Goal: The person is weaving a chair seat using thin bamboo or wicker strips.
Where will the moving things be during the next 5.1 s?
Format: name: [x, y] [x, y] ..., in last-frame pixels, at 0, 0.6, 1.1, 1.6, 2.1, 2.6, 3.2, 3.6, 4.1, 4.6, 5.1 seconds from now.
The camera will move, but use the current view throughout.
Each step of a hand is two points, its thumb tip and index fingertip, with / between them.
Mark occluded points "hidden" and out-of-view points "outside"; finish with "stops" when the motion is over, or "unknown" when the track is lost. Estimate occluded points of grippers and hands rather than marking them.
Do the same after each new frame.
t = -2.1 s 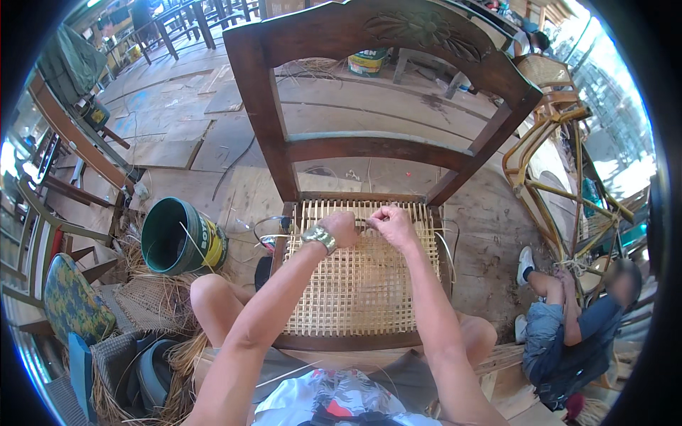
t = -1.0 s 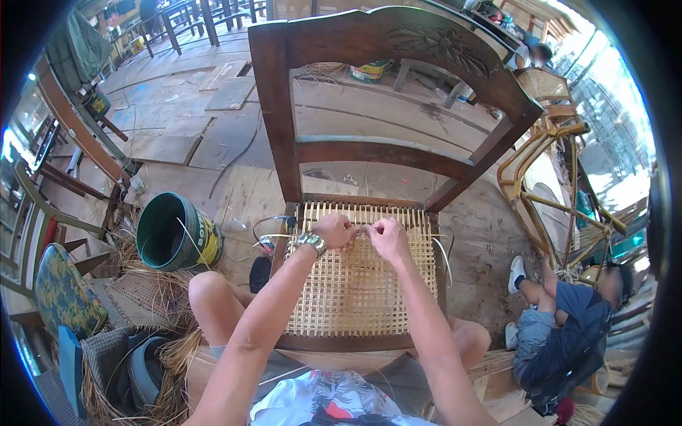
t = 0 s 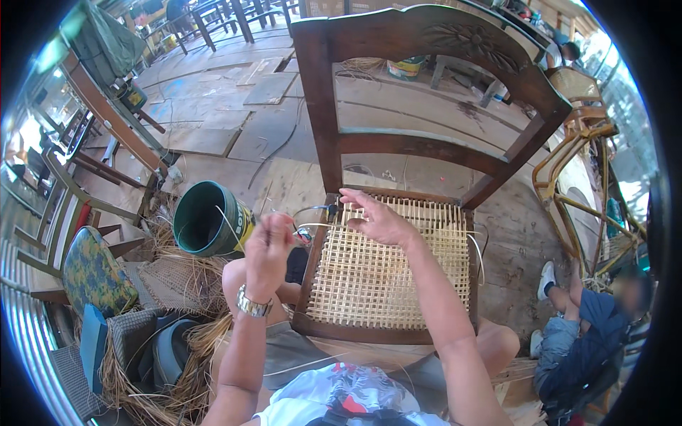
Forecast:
small metal weaving tool: [290, 236] [294, 236] [321, 263] [322, 265] [314, 266] [308, 210] [372, 223] [381, 223] [316, 230] [326, 218] [388, 219]
thin cane strip: [314, 225] [325, 225] [317, 225] [307, 225] [394, 230] [394, 230] [473, 245] [479, 230] [472, 233] [480, 226] [487, 220]
left hand: [279, 220]/[291, 229] [297, 235]/[301, 230] [327, 262]/[327, 262] [326, 265]/[327, 266] [323, 259]/[322, 264] [316, 208]/[311, 215] [366, 228]/[362, 224] [385, 228]/[368, 230] [316, 232]/[306, 233] [332, 219]/[331, 211] [384, 226]/[374, 224]
right hand: [348, 223]/[345, 190] [442, 205]/[447, 193] [334, 231]/[317, 202] [308, 212]/[315, 209] [555, 209]/[550, 181] [457, 402]/[464, 404] [471, 238]/[472, 235] [482, 233]/[481, 242] [471, 235]/[475, 237] [485, 226]/[484, 236] [490, 227]/[488, 227]

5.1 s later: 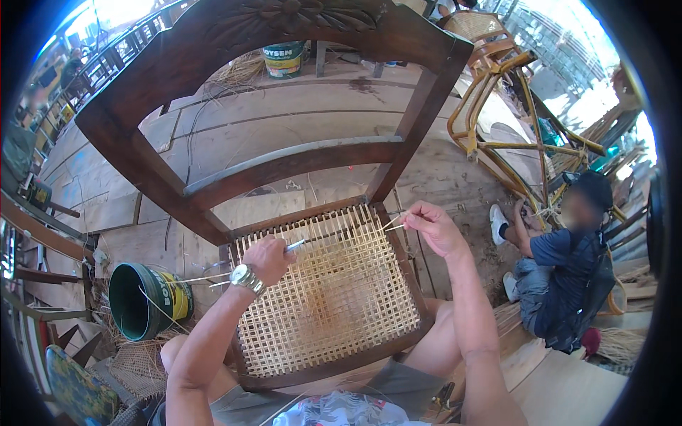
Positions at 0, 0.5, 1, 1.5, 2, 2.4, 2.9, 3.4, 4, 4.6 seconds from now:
small metal weaving tool: [294, 246] [290, 256] [233, 267] [289, 255] [256, 274] [222, 284] [216, 277] [215, 276] [221, 277] [213, 273]
thin cane strip: [394, 225] [382, 225] [388, 230] [377, 230] [306, 251] [303, 263] [284, 264] [278, 264] [268, 267] [269, 267]
left hand: [292, 256]/[281, 257] [288, 261]/[279, 263] [244, 274]/[234, 266] [288, 263]/[278, 264] [257, 278]/[250, 278] [230, 289]/[224, 293] [231, 288]/[221, 294] [233, 285]/[221, 292] [232, 286]/[225, 292] [227, 281]/[219, 288]
right hand: [408, 217]/[406, 217] [409, 225]/[412, 223] [388, 240]/[394, 226] [394, 231]/[394, 230] [397, 235]/[391, 221] [379, 245]/[383, 223] [369, 263]/[378, 233] [383, 258]/[389, 229] [359, 257]/[361, 237] [329, 270]/[341, 247]

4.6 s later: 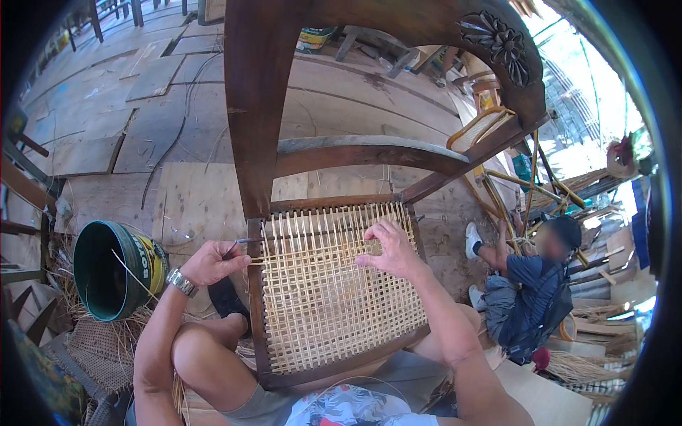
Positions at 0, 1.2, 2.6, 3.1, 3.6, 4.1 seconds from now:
small metal weaving tool: [230, 249] [203, 254] [132, 292] [199, 276] [260, 260] [308, 247]
thin cane strip: [311, 251] [330, 248] [222, 276] [442, 225] [388, 261] [341, 249]
left hand: [248, 261]/[234, 268] [218, 267]/[206, 276] [142, 300]/[131, 300] [294, 294]/[294, 261] [381, 287]/[387, 258] [299, 246]/[290, 250]
right hand: [358, 261]/[372, 239] [416, 241]/[415, 236] [319, 230]/[315, 222] [545, 210]/[543, 203] [423, 212]/[414, 200] [325, 218]/[326, 215]

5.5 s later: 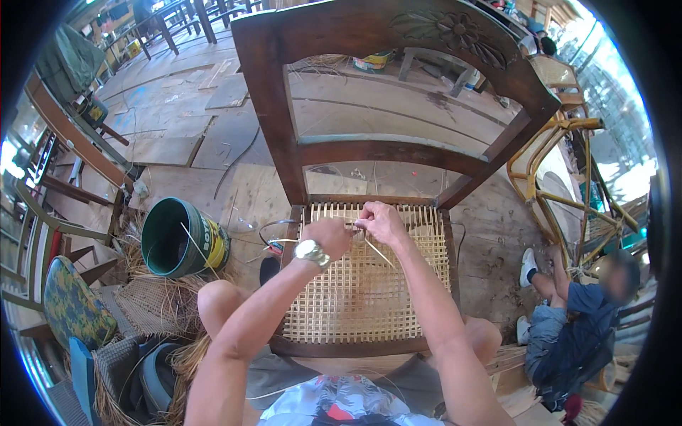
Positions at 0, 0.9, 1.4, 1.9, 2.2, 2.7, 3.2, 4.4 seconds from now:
small metal weaving tool: [353, 227] [355, 226] [356, 231] [357, 231] [356, 231] [357, 232] [357, 231] [316, 224]
thin cane strip: [372, 246] [371, 246] [372, 230] [376, 228] [374, 229] [375, 231] [376, 231] [359, 205]
left hand: [351, 232]/[338, 235] [354, 232]/[339, 236] [352, 236]/[344, 231] [353, 236]/[345, 233] [353, 235]/[345, 232] [353, 235]/[344, 233] [353, 235]/[346, 232] [309, 220]/[303, 223]
right hand: [357, 222]/[365, 221] [365, 221]/[373, 219] [383, 234]/[388, 232] [393, 234]/[397, 233] [392, 234]/[397, 233] [390, 234]/[394, 233] [391, 236]/[395, 235] [362, 212]/[362, 212]

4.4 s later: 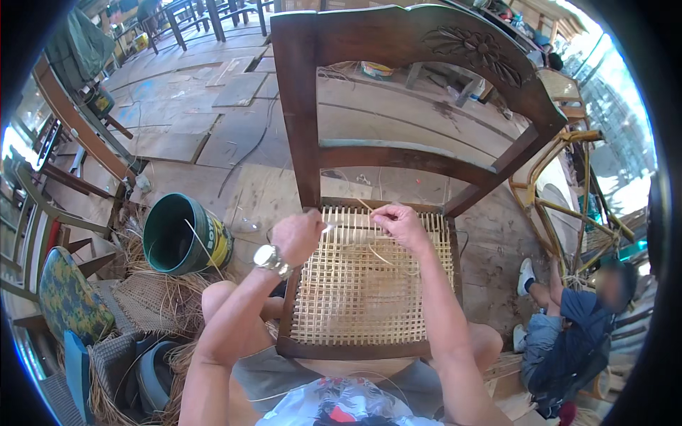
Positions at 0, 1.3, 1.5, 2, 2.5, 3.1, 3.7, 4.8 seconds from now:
small metal weaving tool: [328, 228] [353, 238] [352, 239] [353, 238] [353, 236] [353, 236] [309, 229] [335, 232]
thin cane strip: [370, 211] [372, 245] [371, 247] [369, 234] [372, 233] [370, 234] [352, 234] [370, 251]
left hand: [322, 223]/[315, 226] [349, 236]/[339, 240] [348, 237]/[338, 240] [349, 242]/[342, 236] [350, 242]/[343, 237] [352, 241]/[346, 236] [306, 228]/[294, 229] [332, 237]/[321, 239]
right hand: [373, 218]/[372, 219] [362, 227]/[374, 226] [363, 228]/[375, 227] [382, 234]/[384, 234] [389, 234]/[390, 235] [385, 233]/[386, 235] [375, 238]/[370, 234] [345, 222]/[353, 222]

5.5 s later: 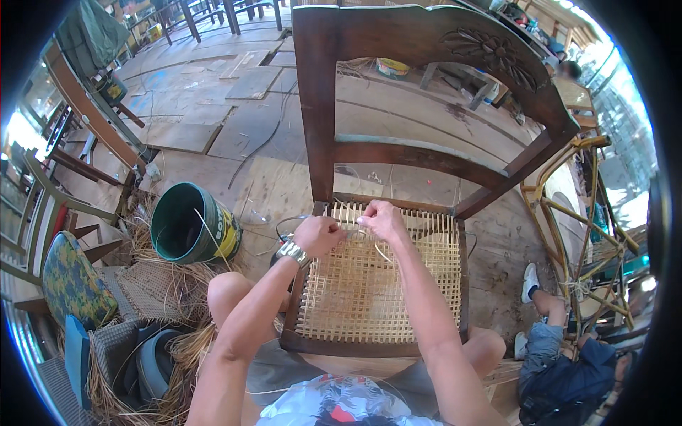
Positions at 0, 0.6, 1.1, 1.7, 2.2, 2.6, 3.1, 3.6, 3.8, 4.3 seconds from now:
small metal weaving tool: [346, 229] [352, 230] [351, 233] [353, 232] [254, 221] [307, 218] [341, 225] [337, 227] [339, 228] hidden
thin cane strip: [377, 248] [369, 227] [373, 233] [372, 249] [341, 230] [365, 210] [345, 217] [336, 212] [339, 213] [353, 213]
left hand: [345, 235]/[335, 235] [347, 235]/[338, 231] [348, 236]/[339, 233] [346, 232]/[339, 229] [252, 222]/[238, 224] [297, 219]/[292, 221] [329, 229]/[325, 230] [332, 229]/[324, 231] [332, 231]/[325, 231] [338, 232]/[329, 231]
right hand: [359, 222]/[368, 221] [381, 230]/[382, 230] [390, 234]/[391, 234] [363, 231]/[370, 233] [349, 234]/[350, 225] [381, 221]/[381, 219] [340, 223]/[350, 221] [345, 222]/[353, 220] [349, 219]/[358, 220] [362, 221]/[365, 218]

